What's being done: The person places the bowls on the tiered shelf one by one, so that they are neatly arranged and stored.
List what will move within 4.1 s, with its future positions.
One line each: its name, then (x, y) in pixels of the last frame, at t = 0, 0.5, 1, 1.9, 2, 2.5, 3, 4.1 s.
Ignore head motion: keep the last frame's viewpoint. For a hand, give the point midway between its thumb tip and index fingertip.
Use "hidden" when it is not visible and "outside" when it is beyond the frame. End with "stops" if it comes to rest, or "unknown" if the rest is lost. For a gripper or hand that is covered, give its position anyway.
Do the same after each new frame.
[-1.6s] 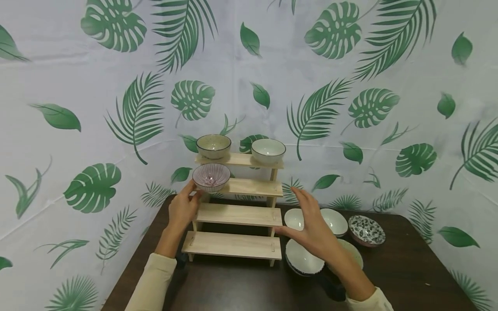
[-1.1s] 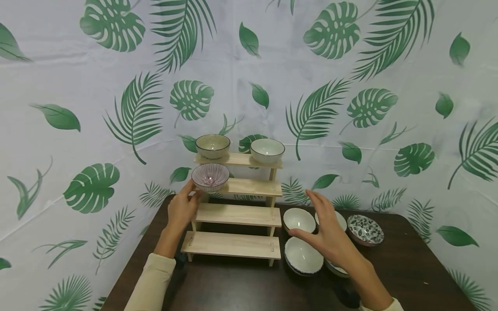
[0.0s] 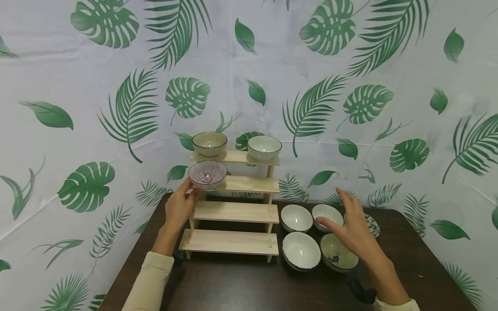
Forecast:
black-and-white floral bowl: (371, 226) (371, 226) (371, 226) (371, 226) (371, 226) (360, 221) (360, 222) (366, 220)
right hand: (330, 202) (341, 200) (354, 200) (362, 209) (362, 212) (360, 219) (363, 223) (370, 221)

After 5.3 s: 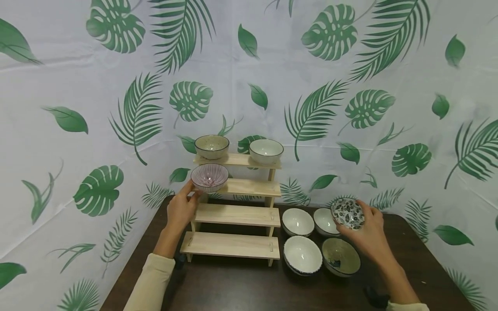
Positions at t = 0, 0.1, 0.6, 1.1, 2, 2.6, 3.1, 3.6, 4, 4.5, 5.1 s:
black-and-white floral bowl: (348, 213) (347, 214) (341, 211) (333, 211) (319, 210) (306, 204) (300, 199) (295, 196) (290, 193) (286, 192) (280, 189)
right hand: (350, 212) (349, 212) (343, 208) (334, 207) (320, 207) (307, 201) (301, 197) (295, 194) (291, 191) (287, 190) (282, 187)

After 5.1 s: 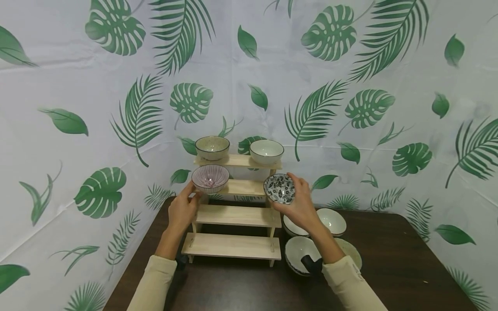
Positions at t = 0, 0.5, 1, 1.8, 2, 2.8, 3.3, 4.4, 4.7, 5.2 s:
black-and-white floral bowl: (280, 189) (276, 185) (268, 183) stops
right hand: (282, 187) (278, 183) (270, 180) (270, 179) (274, 182) (294, 206) (306, 219) (329, 238) (335, 243) (340, 250)

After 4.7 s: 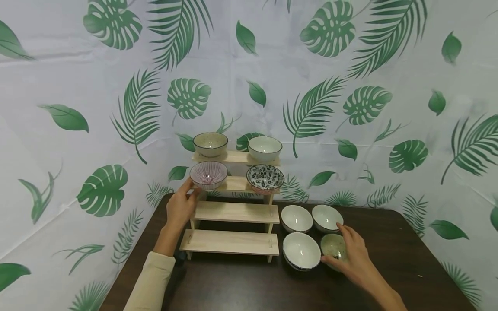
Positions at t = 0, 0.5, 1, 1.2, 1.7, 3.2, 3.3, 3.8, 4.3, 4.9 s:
olive bowl with blue motif: (336, 250) (338, 250) (337, 250) (337, 250) (340, 247) (315, 227) (312, 225) (302, 222) (292, 217) (276, 214)
right hand: (332, 239) (337, 246) (337, 249) (338, 248) (342, 245) (314, 225) (312, 224) (302, 222) (293, 218) (275, 219)

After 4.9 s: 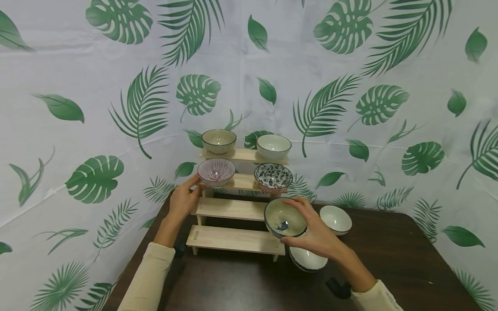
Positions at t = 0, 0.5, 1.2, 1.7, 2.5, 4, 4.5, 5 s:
olive bowl with blue motif: (286, 219) (275, 220) (261, 218) (254, 215) (244, 209) (232, 205) (226, 204) (222, 204)
right hand: (282, 220) (273, 220) (260, 218) (252, 214) (244, 207) (234, 201) (228, 200) (225, 199)

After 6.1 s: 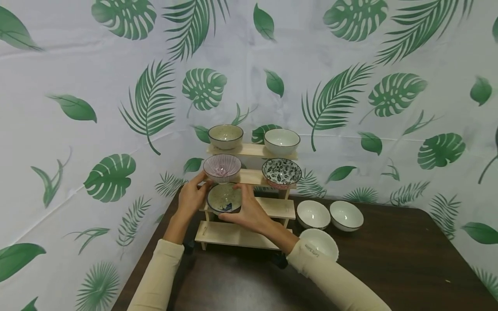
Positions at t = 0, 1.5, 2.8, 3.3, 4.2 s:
right hand: (228, 200) (226, 198) (226, 198) (226, 199) (252, 211)

